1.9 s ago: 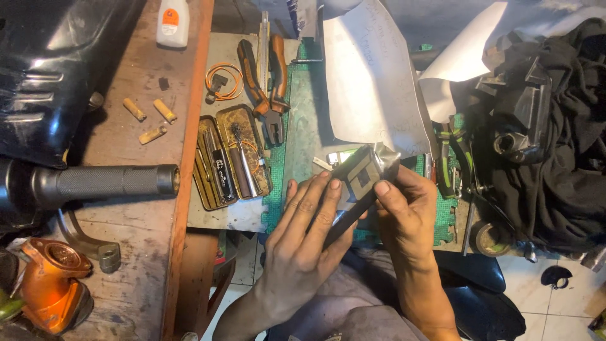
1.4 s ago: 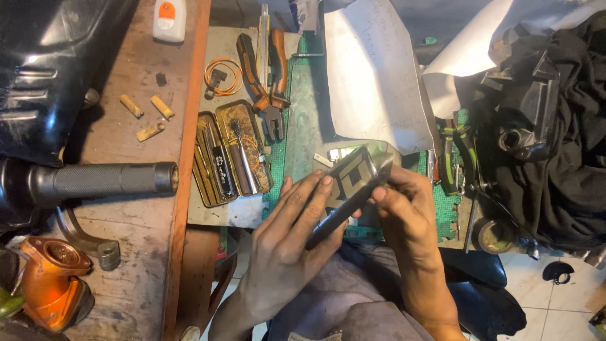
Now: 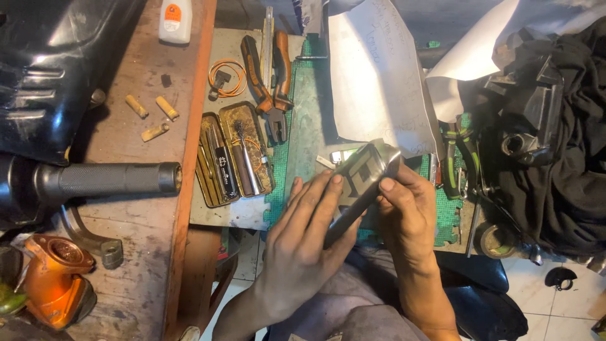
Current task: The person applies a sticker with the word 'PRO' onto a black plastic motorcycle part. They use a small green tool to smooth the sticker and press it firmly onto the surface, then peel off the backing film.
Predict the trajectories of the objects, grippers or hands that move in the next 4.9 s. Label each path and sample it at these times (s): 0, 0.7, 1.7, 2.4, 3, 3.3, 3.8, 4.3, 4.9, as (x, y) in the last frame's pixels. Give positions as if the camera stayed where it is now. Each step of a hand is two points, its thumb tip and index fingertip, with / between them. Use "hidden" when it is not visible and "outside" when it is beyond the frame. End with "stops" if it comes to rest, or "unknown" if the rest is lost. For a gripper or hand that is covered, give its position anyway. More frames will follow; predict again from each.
black plastic part with PRO sticker: (348, 192) (345, 223) (353, 232) (339, 234) (344, 229) (341, 214) (303, 186) (304, 195) (307, 182)
green lighter: (346, 155) (346, 155) (346, 155) (346, 155) (346, 155) (346, 155) (346, 155) (346, 155) (367, 206)
left hand: (355, 226)/(337, 178) (347, 201)/(338, 172) (350, 195)/(353, 185) (342, 192)/(343, 197) (346, 200)/(350, 183) (343, 206)/(345, 191) (313, 179)/(308, 158) (323, 199)/(316, 178) (314, 191)/(317, 169)
right hand: (386, 180)/(370, 158) (369, 206)/(362, 180) (385, 185)/(379, 182) (366, 192)/(366, 192) (375, 195)/(377, 195) (379, 192)/(369, 181) (359, 236)/(342, 212) (371, 190)/(363, 137) (381, 191)/(369, 177)

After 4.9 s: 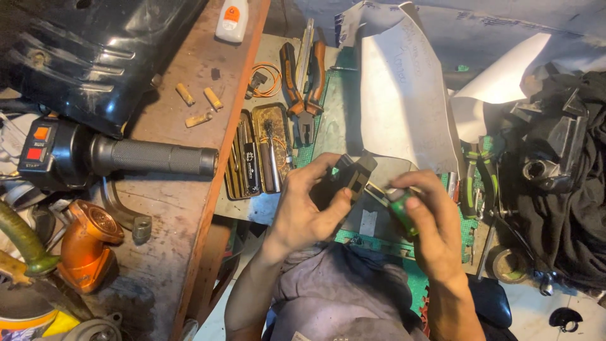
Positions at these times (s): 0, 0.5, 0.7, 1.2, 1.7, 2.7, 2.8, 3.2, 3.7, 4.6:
black plastic part with PRO sticker: (341, 184) (355, 188) (357, 195) (355, 195) (347, 206) (357, 222) (356, 222) (359, 221) (349, 234) (362, 233)
green lighter: (403, 210) (392, 201) (399, 194) (396, 192) (377, 161) stops
left hand: (347, 193)/(351, 172) (361, 201)/(359, 170) (362, 207)/(363, 174) (361, 206)/(362, 175) (353, 210)/(357, 185) (382, 221)/(376, 211) (378, 219)/(374, 213) (369, 210)/(366, 216) (351, 201)/(361, 198) (362, 207)/(362, 200)
right hand: (411, 201)/(398, 186) (402, 194)/(399, 182) (411, 188)/(407, 174) (406, 189)/(405, 175) (404, 193)/(396, 172) (390, 209)/(391, 211) (388, 209)/(388, 211) (377, 203)/(375, 202) (405, 183)/(390, 165) (389, 190)/(384, 196)

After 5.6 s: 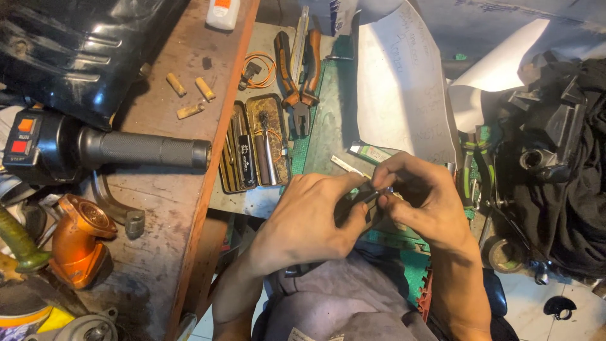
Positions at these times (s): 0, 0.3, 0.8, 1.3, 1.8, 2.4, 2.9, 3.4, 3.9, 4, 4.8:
black plastic part with PRO sticker: (347, 212) (347, 213) (349, 213) (351, 222) (348, 223) (381, 158) (349, 171) (343, 174) (341, 169) (340, 170) (319, 149)
left hand: (362, 208)/(365, 186) (361, 213)/(365, 197) (360, 210)/(366, 193) (355, 199)/(357, 191) (363, 179)/(358, 177) (259, 147)/(273, 142) (347, 191)/(332, 162) (343, 197)/(323, 168) (331, 186)/(323, 158) (333, 187)/(322, 161) (309, 167)/(315, 154)
right hand: (387, 204)/(380, 183) (386, 203)/(385, 194) (386, 210)/(387, 195) (415, 199)/(395, 185) (390, 197)/(387, 195) (429, 172)/(433, 173) (428, 178)/(413, 185) (418, 180)/(404, 183) (404, 191)/(389, 181) (406, 191)/(389, 180) (387, 204)/(387, 165)

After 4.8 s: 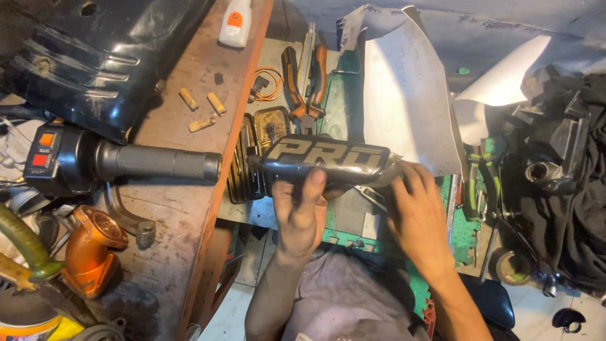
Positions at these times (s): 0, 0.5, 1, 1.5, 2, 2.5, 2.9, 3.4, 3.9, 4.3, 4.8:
black plastic part with PRO sticker: (327, 159) (309, 154) (317, 153) (336, 165) (344, 166) (348, 177) (331, 147) (350, 128) (363, 139) (367, 149) (376, 153)
green lighter: hidden (383, 191) (413, 220) (411, 196) (402, 185) (400, 186) (382, 176) (387, 194) hidden hidden hidden
left hand: (317, 177)/(323, 164) (305, 175)/(310, 161) (326, 176)/(326, 164) (344, 193)/(344, 173) (352, 196)/(353, 179) (361, 202)/(350, 160) (327, 163)/(322, 136) (343, 140)/(339, 125) (350, 118)/(335, 110) (334, 120)/(351, 118) (352, 119)/(368, 119)
right hand: (393, 213)/(393, 175) (386, 210)/(392, 160) (425, 215)/(415, 198) (420, 186)/(418, 176) (411, 168)/(408, 165) (406, 168)/(401, 165) (375, 183)/(388, 171) (394, 178)/(383, 175) (405, 184)/(386, 174) (392, 193)/(382, 191) (401, 205)/(395, 210)

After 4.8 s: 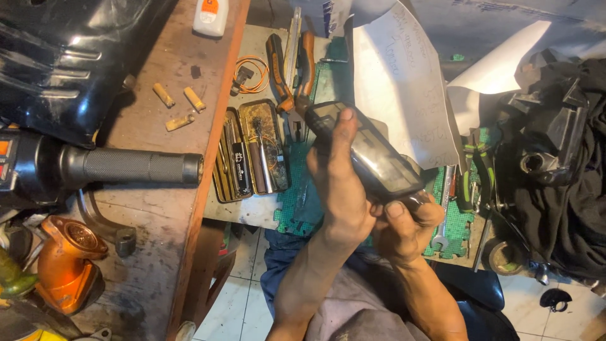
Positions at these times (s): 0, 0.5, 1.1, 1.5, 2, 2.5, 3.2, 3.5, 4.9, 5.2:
black plastic part with PRO sticker: (367, 153) (357, 162) (360, 169) (370, 167) (366, 162) (374, 166) (375, 167) (377, 171) (368, 174) (373, 183)
left hand: (341, 120)/(358, 117) (335, 135)/(340, 138) (372, 135)/(366, 147) (384, 133)/(382, 144) (377, 124)/(373, 137) (345, 109)/(381, 130) (349, 120)/(381, 147) (353, 126)/(387, 147) (352, 127)/(379, 153) (358, 139)/(383, 163)
right hand: (395, 208)/(388, 212) (382, 202)/(376, 192) (381, 206)/(382, 177) (376, 220)/(392, 170) (382, 208)/(390, 152) (377, 212)/(397, 156) (376, 208)/(397, 162) (380, 204)/(399, 165) (372, 207)/(385, 175) (375, 203)/(391, 180)

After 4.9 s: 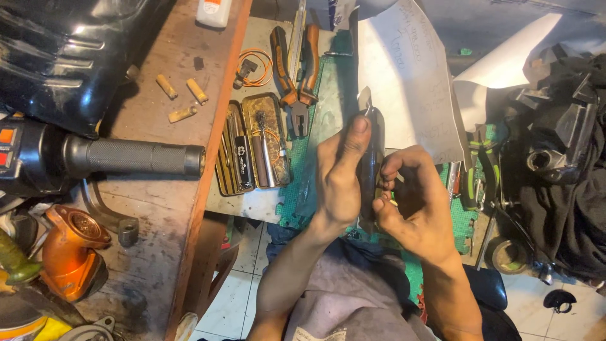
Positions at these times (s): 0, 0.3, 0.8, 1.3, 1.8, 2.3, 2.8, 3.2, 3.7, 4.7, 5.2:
black plastic part with PRO sticker: (371, 169) (376, 178) (376, 183) (365, 177) (373, 178) (377, 185) (365, 173) (410, 191) (378, 170) (373, 175) (374, 177)
left hand: (355, 120)/(382, 147) (361, 132)/(387, 158) (366, 151)/(389, 179) (329, 143)/(373, 146) (360, 163)/(372, 170) (365, 172)/(370, 190) (313, 140)/(353, 141) (318, 222)/(364, 175) (349, 188)/(365, 144) (352, 186)/(365, 149) (350, 185)/(364, 157)
right hand: (374, 202)/(389, 170) (377, 199)/(394, 175) (382, 196)/(393, 180) (378, 195)/(398, 138) (381, 203)/(388, 142) (388, 201)/(396, 154) (400, 222)/(420, 172) (467, 186)/(501, 127) (407, 189)/(455, 145) (384, 198)/(400, 171) (385, 199)/(403, 171)

